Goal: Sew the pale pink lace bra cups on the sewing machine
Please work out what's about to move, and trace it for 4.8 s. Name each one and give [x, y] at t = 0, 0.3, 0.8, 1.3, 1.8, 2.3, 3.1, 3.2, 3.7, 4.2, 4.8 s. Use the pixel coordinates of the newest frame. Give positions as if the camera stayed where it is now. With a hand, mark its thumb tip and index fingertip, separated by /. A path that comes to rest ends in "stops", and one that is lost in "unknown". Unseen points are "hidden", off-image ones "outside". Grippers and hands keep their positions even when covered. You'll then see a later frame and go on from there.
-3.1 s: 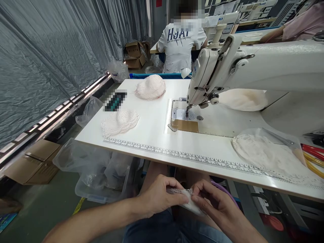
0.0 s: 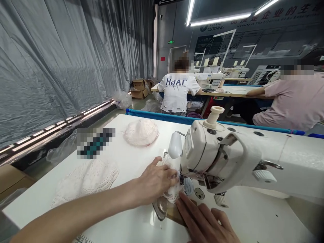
pale pink lace bra cup: [171, 181] [170, 176] [170, 177] [169, 173] [165, 198] [137, 236] hidden hidden hidden outside [150, 202]
left hand: [168, 185]/[176, 182] [172, 192]/[173, 197] [173, 202]/[172, 207] [171, 194]/[170, 198] [159, 219]/[172, 214] outside unknown
right hand: outside/[178, 204] [182, 235]/[180, 203] unknown

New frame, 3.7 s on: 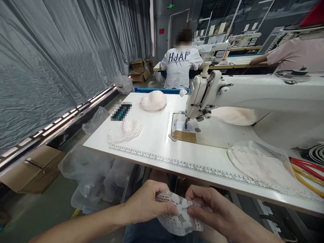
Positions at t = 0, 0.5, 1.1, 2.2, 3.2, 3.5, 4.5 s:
pale pink lace bra cup: [180, 213] [160, 160] [169, 135] [168, 131] [172, 122] stops
left hand: [180, 212]/[166, 206] [176, 141]/[173, 145] [179, 125]/[177, 125] [181, 133]/[184, 131] [187, 124]/[186, 124] [185, 124]/[187, 126] [184, 125]/[185, 129]
right hand: [185, 206]/[190, 212] [181, 154]/[190, 166] [187, 143]/[182, 136] [198, 139]/[189, 138] [198, 136]/[188, 132] stops

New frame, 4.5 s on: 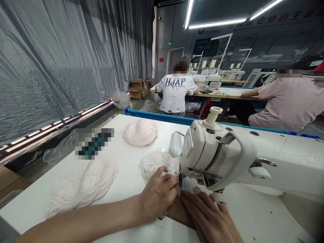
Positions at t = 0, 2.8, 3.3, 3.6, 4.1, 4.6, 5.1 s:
pale pink lace bra cup: hidden [160, 238] [158, 234] [158, 240] outside outside hidden
left hand: [174, 184]/[175, 190] [162, 211]/[157, 219] [161, 211]/[159, 214] [162, 218]/[160, 215] outside outside unknown

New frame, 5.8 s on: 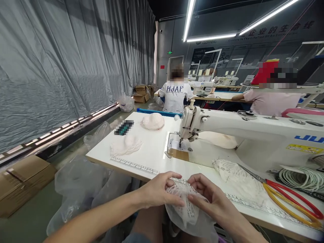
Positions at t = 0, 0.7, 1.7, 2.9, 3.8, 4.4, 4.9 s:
pale pink lace bra cup: [187, 209] [180, 183] [180, 157] [183, 147] stops
left hand: [186, 208]/[183, 179] [185, 180]/[184, 173] [177, 146]/[179, 146] [182, 154]/[181, 155] [181, 150]/[183, 152] stops
right hand: [188, 191]/[190, 187] [185, 171]/[190, 179] [184, 159]/[182, 154] [188, 154]/[186, 156] [192, 150]/[186, 155] stops

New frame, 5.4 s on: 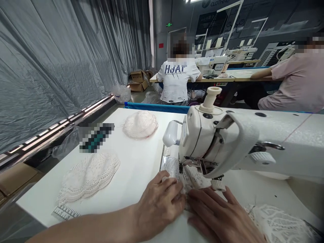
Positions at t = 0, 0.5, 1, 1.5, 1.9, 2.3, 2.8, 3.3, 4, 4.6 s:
pale pink lace bra cup: [183, 177] [179, 166] [178, 166] [178, 166] [178, 164] [173, 177] [158, 199] [151, 210] [157, 213] [156, 215]
left hand: [181, 193]/[182, 196] [177, 177]/[182, 175] [174, 180]/[174, 187] [174, 181]/[175, 187] [167, 170]/[174, 173] [153, 190]/[158, 199] outside/[145, 227] [173, 197]/[184, 184] [178, 202]/[190, 189] [181, 208]/[190, 196]
right hand: [195, 208]/[190, 204] [186, 199]/[184, 177] [188, 208]/[187, 185] [191, 205]/[186, 190] [192, 194]/[188, 181] [180, 211]/[179, 190] [195, 219]/[181, 215] [198, 229]/[178, 213] [202, 217]/[194, 231] [198, 215]/[191, 215]

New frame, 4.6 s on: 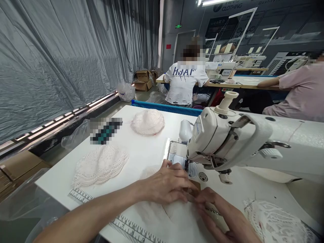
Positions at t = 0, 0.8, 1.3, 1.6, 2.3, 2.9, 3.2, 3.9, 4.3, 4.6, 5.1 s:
pale pink lace bra cup: [165, 204] [163, 201] [164, 199] [164, 198] [168, 194] [171, 163] [171, 160] [169, 158] [169, 155] [170, 152] [162, 182]
left hand: [188, 200]/[197, 191] [182, 177]/[178, 174] [176, 176]/[180, 174] [176, 176]/[181, 174] [170, 158]/[177, 156] [177, 165]/[179, 168] [177, 160]/[176, 164] [184, 180]/[186, 182] [185, 181]/[186, 177] [185, 177]/[187, 168] [145, 190]/[151, 190]
right hand: [205, 206]/[199, 206] [202, 194]/[198, 186] [201, 196]/[190, 187] [202, 194]/[188, 184] [197, 201]/[191, 192] [194, 192]/[189, 178] [191, 191]/[188, 174] [196, 196]/[189, 182] [196, 193]/[189, 181] [197, 191]/[190, 179] [158, 232]/[162, 200]

